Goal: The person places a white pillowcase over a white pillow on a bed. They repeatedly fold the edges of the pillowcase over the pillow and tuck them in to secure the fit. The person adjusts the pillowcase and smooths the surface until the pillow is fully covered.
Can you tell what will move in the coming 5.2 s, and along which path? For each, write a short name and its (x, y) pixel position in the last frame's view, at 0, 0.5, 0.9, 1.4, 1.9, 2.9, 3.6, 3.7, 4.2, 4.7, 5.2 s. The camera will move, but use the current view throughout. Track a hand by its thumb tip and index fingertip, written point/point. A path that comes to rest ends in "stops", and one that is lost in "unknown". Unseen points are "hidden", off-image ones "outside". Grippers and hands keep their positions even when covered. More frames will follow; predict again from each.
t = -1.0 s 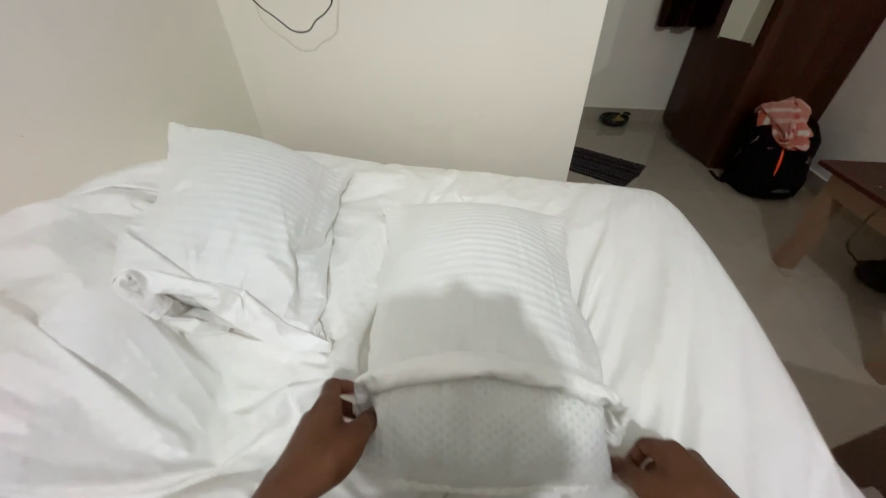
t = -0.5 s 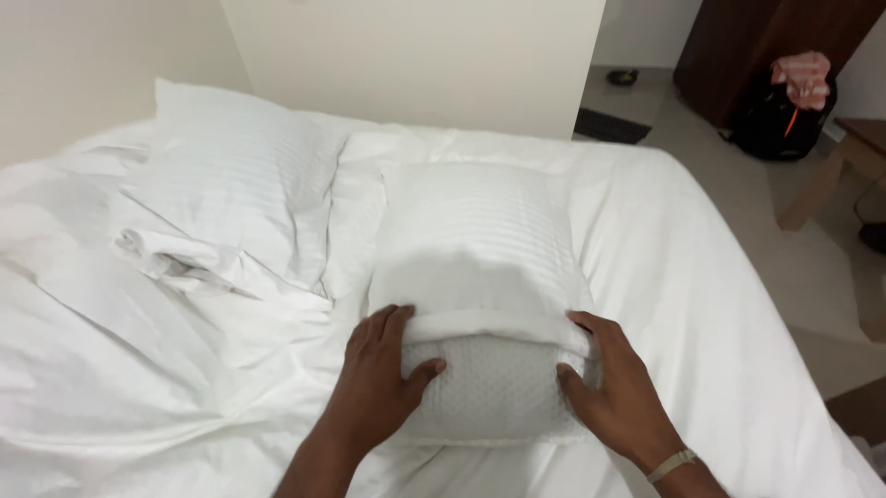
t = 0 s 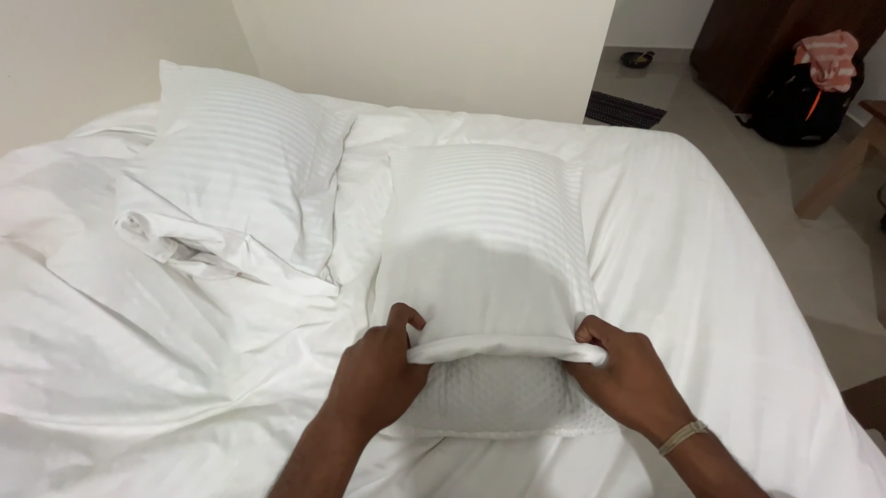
white striped pillowcase: (487, 255) (484, 266) (485, 270) (479, 253) (485, 277) (479, 280) (494, 247) (495, 249) (486, 272) (482, 298) (487, 312)
white dotted pillow: (496, 393) (491, 410) (493, 411) (493, 366) (493, 392) hidden (484, 340) (486, 346) (470, 375) hidden hidden
left hand: (421, 362)/(415, 327) (431, 387)/(413, 373) (412, 443)/(403, 377) (418, 374)/(418, 335) (412, 392)/(401, 367) (374, 374)/(381, 354) (366, 298)/(365, 288) (374, 303)/(385, 296) (368, 330)/(358, 311) (359, 417)/(338, 350) (385, 442)/(410, 423)
right hand: (563, 357)/(582, 361) (567, 374)/(575, 381) (562, 399)/(586, 350) (548, 342)/(576, 303) (607, 412)/(613, 383) (585, 406)/(591, 367) (643, 326)/(636, 310) (640, 327)/(629, 311) (612, 345)/(609, 351) (632, 439)/(645, 401) (555, 466)/(552, 440)

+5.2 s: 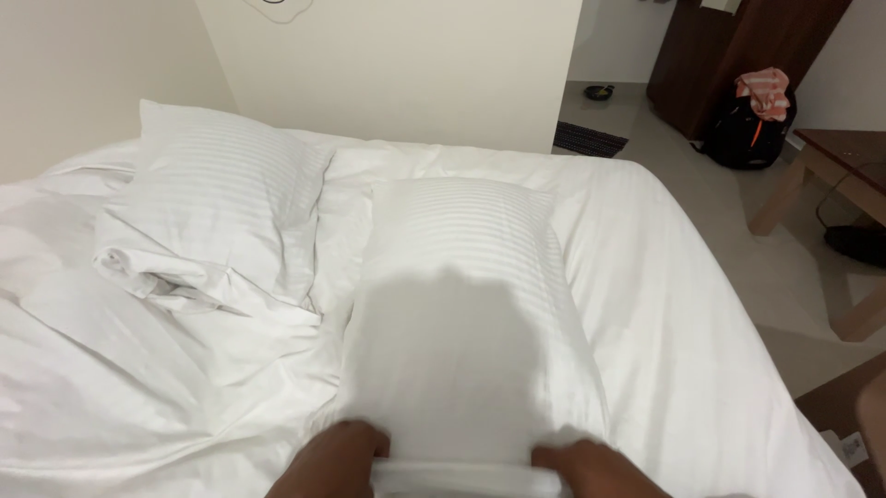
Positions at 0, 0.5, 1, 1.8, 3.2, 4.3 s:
white striped pillowcase: (464, 332) (456, 329) (459, 324) (459, 314) (546, 288) (475, 292)
left hand: (364, 467)/(390, 446) (358, 436)/(329, 427) (340, 407)/(349, 386) (337, 370)/(329, 373) (487, 373)/(491, 346) (410, 368)/(375, 344)
right hand: (534, 483)/(532, 456) (552, 425)/(579, 415) (583, 419)/(559, 393) (601, 348)/(586, 344) unknown

